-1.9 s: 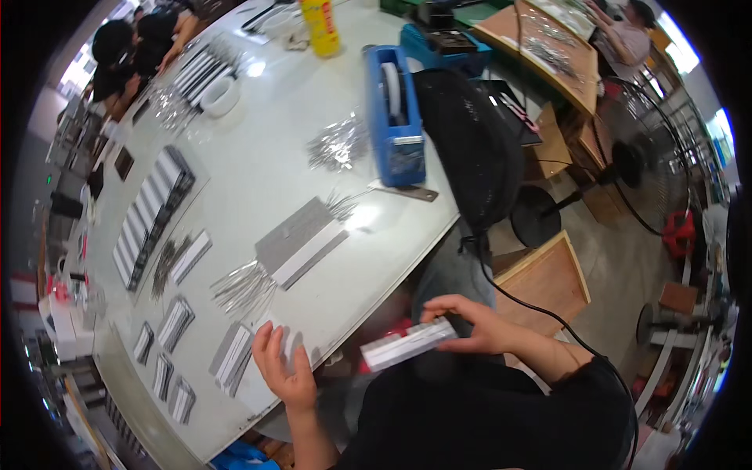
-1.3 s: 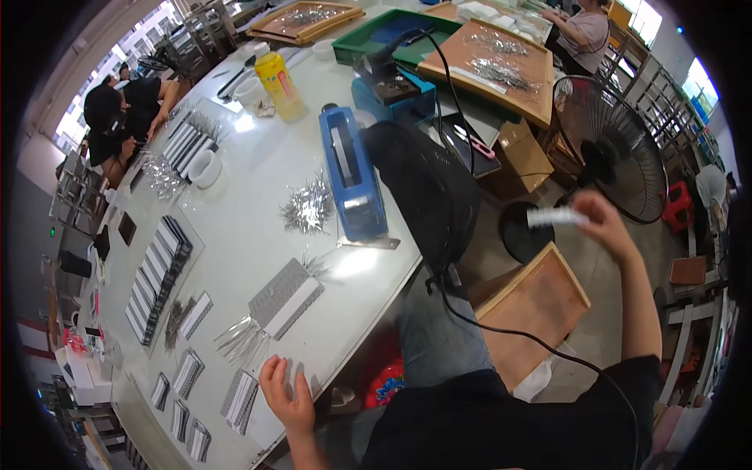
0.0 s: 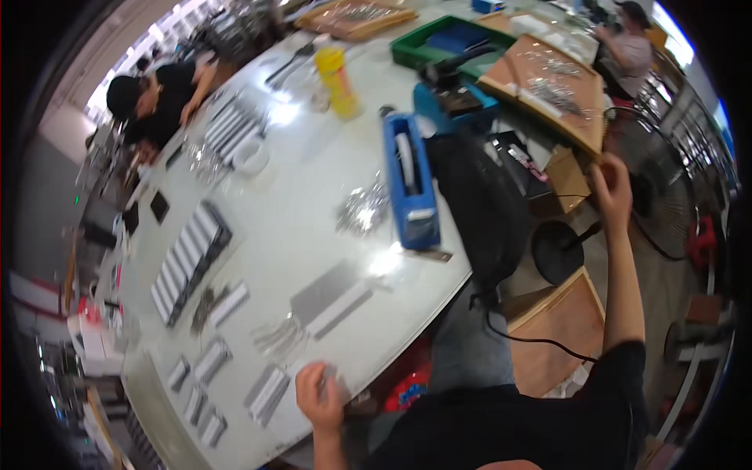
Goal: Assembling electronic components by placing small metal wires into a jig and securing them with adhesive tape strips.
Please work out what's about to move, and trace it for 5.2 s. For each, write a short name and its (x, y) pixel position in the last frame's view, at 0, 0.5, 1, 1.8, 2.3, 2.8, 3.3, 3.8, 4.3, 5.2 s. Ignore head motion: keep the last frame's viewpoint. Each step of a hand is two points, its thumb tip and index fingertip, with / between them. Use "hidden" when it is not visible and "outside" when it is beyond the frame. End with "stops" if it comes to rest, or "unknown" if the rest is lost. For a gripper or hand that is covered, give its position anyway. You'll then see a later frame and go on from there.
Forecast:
gray and white strip assembly: hidden (539, 93) (545, 98) (552, 104) (552, 104) hidden hidden hidden hidden hidden
gray and white strip with wires: (340, 309) (340, 309) (340, 309) (340, 309) (340, 309) (340, 309) (344, 303) (351, 306) (358, 316) (355, 354)
left hand: (333, 379)/(325, 365) (325, 369)/(319, 359) (326, 370)/(321, 360) (335, 367)/(328, 357) (331, 373)/(327, 363) (330, 369)/(324, 364) (333, 371)/(328, 365) (334, 372)/(330, 364) (347, 382)/(343, 380) (367, 399)/(347, 384)
right hand: (599, 181)/(603, 169) (549, 108)/(553, 97) (548, 108)/(559, 115) (588, 132)/(590, 135) (436, 396)/(450, 394) (371, 289)/(340, 272) (363, 311)/(336, 294) (368, 304)/(346, 295) (387, 339)/(372, 317) (420, 351)/(410, 323)

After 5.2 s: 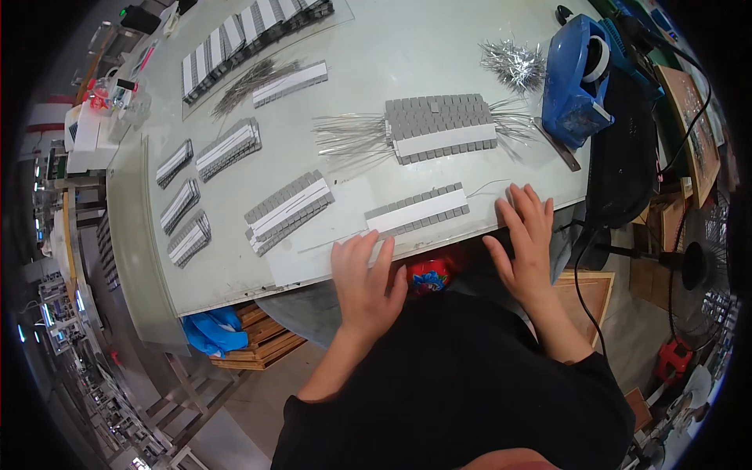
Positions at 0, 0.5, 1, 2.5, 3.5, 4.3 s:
gray and white strip with wires: (417, 209) (438, 197) stops
left hand: (400, 270)/(394, 242) (444, 258)/(441, 221) (444, 256)/(444, 220) (450, 248)/(451, 212) (443, 247)/(448, 217) (452, 244)/(460, 209)

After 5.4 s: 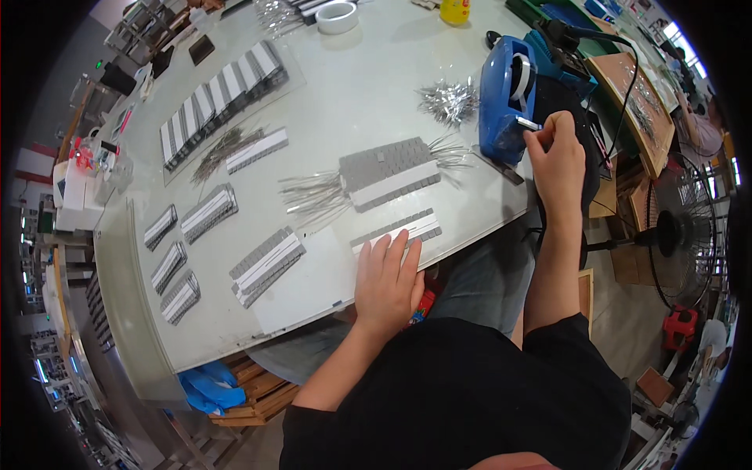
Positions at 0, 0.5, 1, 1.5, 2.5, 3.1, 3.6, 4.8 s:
gray and white strip with wires: (397, 235) (399, 234) (398, 235) (399, 236) (403, 262) (274, 254) (271, 262) (271, 262)
gray and white strip with wires: (395, 184) (395, 184) (395, 184) (395, 184) (395, 184) (402, 193) (405, 222) (407, 221)
small piece of tape: (528, 125) (432, 227) (432, 229) (423, 228) hidden hidden hidden hidden
left hand: (418, 273)/(416, 242) (425, 271)/(422, 239) (424, 272)/(421, 244) (431, 273)/(424, 242) (417, 279)/(408, 242) (291, 271)/(267, 246) (400, 289)/(392, 260) (417, 279)/(403, 246)
right hand: (530, 137)/(548, 134) (444, 226)/(441, 220) (441, 226)/(440, 223) (430, 227)/(431, 221) (416, 194)/(399, 166) (425, 199)/(404, 180) (470, 227)/(476, 205) (413, 251)/(411, 221)

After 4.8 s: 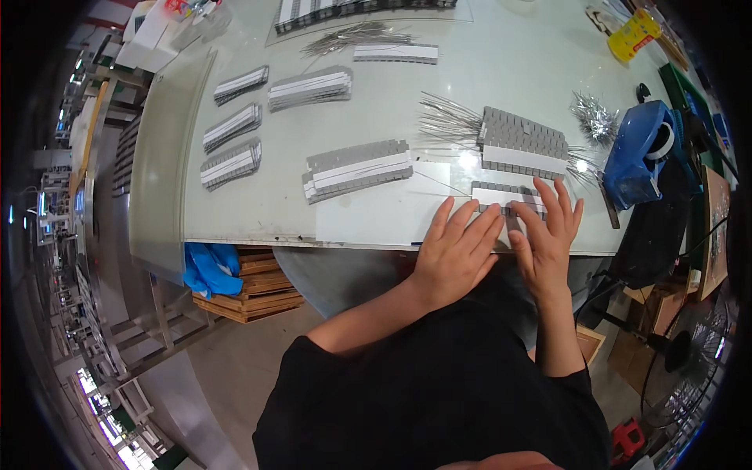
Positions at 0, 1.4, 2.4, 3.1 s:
left hand: (488, 259)/(496, 222) (494, 253)/(503, 214) (505, 247)/(512, 212) (504, 248)/(512, 213)
right hand: (503, 232)/(515, 203) (530, 204)/(538, 207) (523, 232)/(533, 213) (531, 205)/(538, 210)

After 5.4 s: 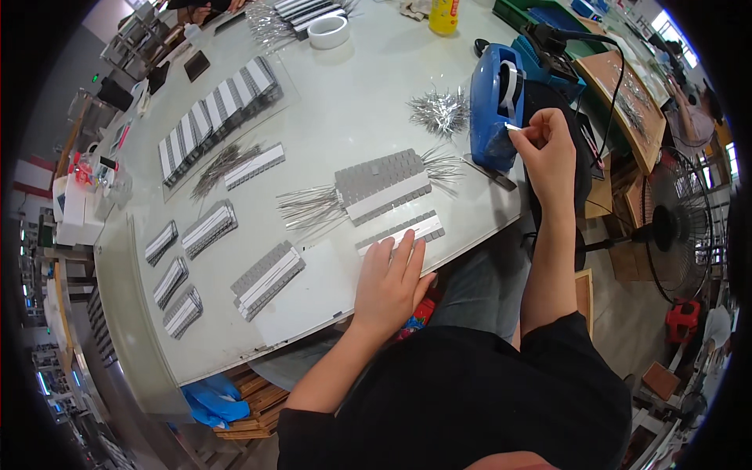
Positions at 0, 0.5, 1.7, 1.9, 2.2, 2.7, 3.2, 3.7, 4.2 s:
gray and white strip with wires: (401, 235) (400, 236) (403, 245) (407, 256) (400, 270) (277, 282) (269, 280) stops
gray and white strip with wires: (389, 196) (389, 196) (389, 196) (389, 196) (389, 196) (394, 204) (400, 242) stops
small piece of tape: (512, 128) (453, 224) hidden hidden hidden hidden hidden hidden hidden
left hand: (427, 275)/(419, 242) (432, 276)/(421, 243) (434, 276)/(415, 238) (424, 279)/(405, 241) (417, 284)/(404, 255) (296, 293)/(269, 274) (383, 306)/(378, 287) (414, 291)/(398, 260) (415, 290)/(400, 260)
right hand: (515, 129)/(531, 122) (465, 215)/(464, 203) (443, 206)/(443, 195) (437, 221)/(433, 206) (410, 200)/(389, 173) (419, 205)/(400, 184) (461, 255)/(465, 238) (443, 258)/(447, 228) (428, 266)/(425, 236)

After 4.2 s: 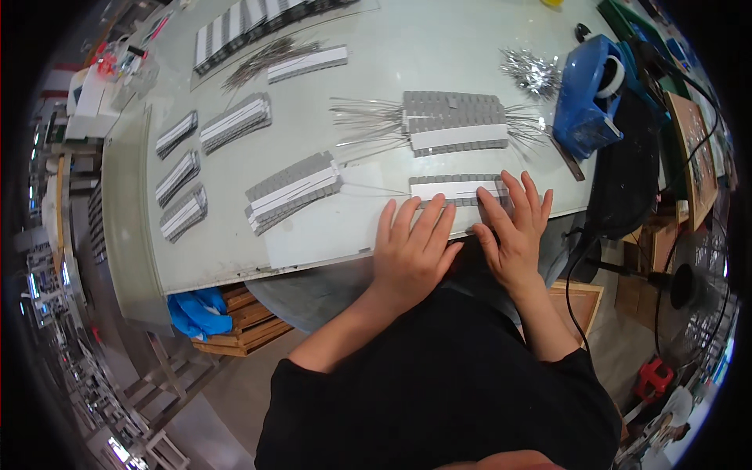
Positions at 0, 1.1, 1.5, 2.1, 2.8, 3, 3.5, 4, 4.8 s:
small piece of tape: hidden hidden hidden hidden hidden hidden (601, 124) (600, 119) (491, 195)
left hand: (453, 246)/(450, 209) (452, 243)/(451, 207) (451, 246)/(450, 208) (467, 238)/(471, 197) (466, 236)/(467, 196) (466, 237)/(471, 199) (461, 238)/(469, 202) (464, 237)/(474, 201) (470, 238)/(477, 201)
right hand: (474, 225)/(483, 192) (478, 186)/(487, 187) (485, 187)/(495, 190) (489, 185)/(498, 179) (473, 220)/(480, 189) (473, 218)/(480, 187) (609, 132)/(622, 123) (603, 121)/(623, 120) (507, 199)/(508, 195)

